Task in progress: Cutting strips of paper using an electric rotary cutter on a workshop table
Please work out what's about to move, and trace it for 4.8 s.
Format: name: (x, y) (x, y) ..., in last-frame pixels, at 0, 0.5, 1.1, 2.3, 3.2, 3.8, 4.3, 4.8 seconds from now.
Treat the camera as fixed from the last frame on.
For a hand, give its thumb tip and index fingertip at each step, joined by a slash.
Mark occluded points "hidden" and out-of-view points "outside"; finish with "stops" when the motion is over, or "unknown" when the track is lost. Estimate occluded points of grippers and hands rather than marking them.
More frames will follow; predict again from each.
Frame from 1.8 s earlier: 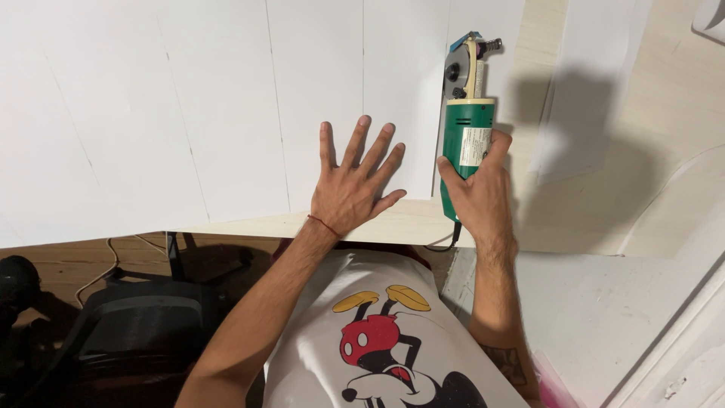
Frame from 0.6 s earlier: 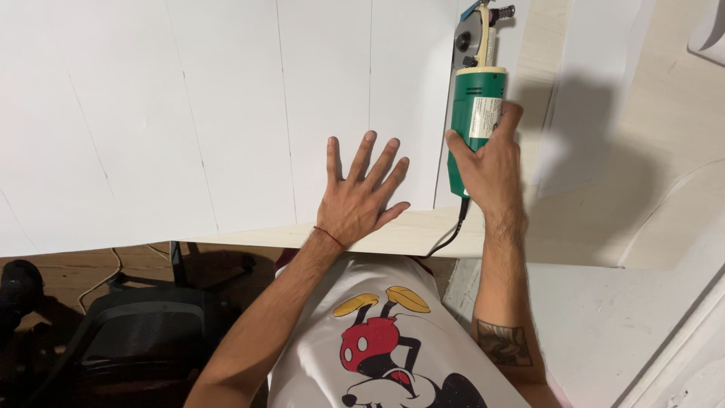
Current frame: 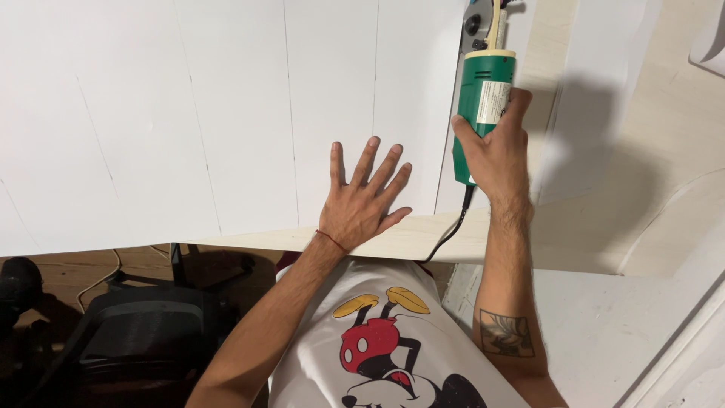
green electric rotary cutter: (485, 79) (491, 59) (497, 41) (647, 287) (611, 330) (525, 301) (431, 266) (433, 262)
large white paper sheet with pencil lines: (229, 119) (229, 119) (229, 119) (229, 119) (229, 119) (212, 99) (274, 103) (281, 136)
white paper strip: hidden hidden hidden (486, 106) (574, 100) (573, 155) stops
left hand: (415, 208)/(411, 166) (416, 209)/(410, 163) (416, 211)/(411, 165) (441, 223)/(453, 172) (539, 160)/(557, 144) (362, 212)/(359, 155) (394, 204)/(395, 167) (401, 207)/(401, 164)
right hand: (455, 118)/(496, 98) (464, 100)/(500, 87) (470, 84)/(505, 67) (624, 328)/(612, 278) (594, 358)/(583, 316) (512, 330)/(522, 296) (414, 298)/(438, 273) (413, 296)/(443, 269)

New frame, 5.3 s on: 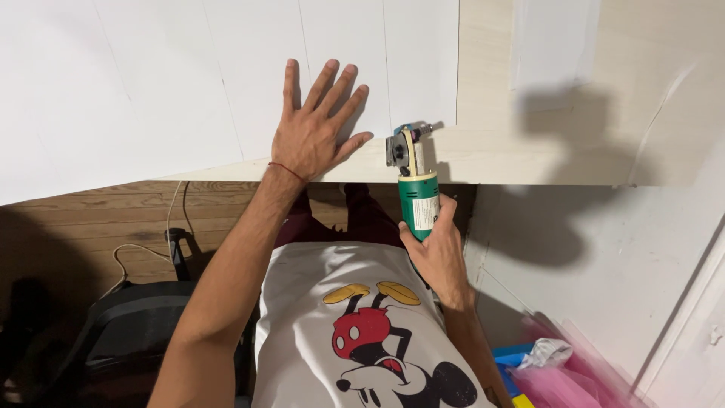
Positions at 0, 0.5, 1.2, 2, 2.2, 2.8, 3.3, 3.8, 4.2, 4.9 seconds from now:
green electric rotary cutter: (419, 190) (419, 186) (419, 180) (419, 171) (418, 169) (417, 158) (417, 144) (417, 130) (419, 119) (419, 100)
right hand: (403, 227)/(431, 202) (403, 221)/(430, 199) (401, 216)/(430, 195) (399, 206)/(429, 184) (398, 203)/(429, 180) (395, 191)/(426, 170) (392, 178)/(425, 155) (394, 165)/(427, 143) (394, 156)/(426, 135) (395, 138)/(428, 115)

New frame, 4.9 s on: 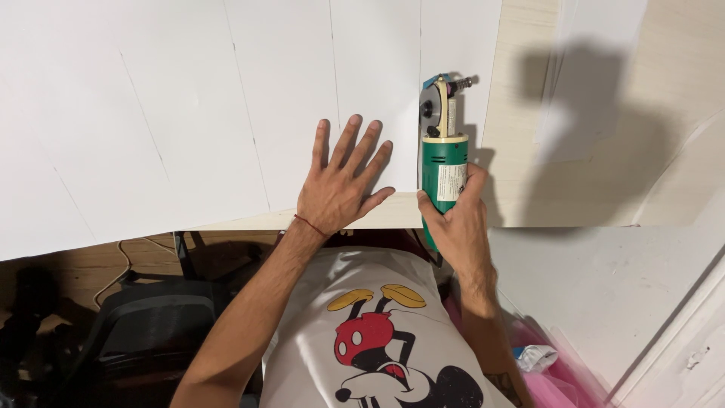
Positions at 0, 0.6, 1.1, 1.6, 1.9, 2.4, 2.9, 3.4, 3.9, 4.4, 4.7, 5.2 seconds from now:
green electric rotary cutter: (445, 159) (447, 138) (448, 122) (449, 110) (450, 102) (451, 89) (452, 73) (455, 54) (458, 35) (462, 15) (464, 2) outside
right hand: (419, 195)/(452, 173) (423, 176)/(456, 153) (423, 162)/(459, 137) (423, 151)/(459, 128) (429, 145)/(464, 120) (427, 131)/(464, 106) (431, 114)/(468, 88) (427, 96)/(466, 71) (429, 81)/(469, 53) (435, 64)/(474, 45) (436, 53)/(476, 32) (438, 34)/(479, 8)

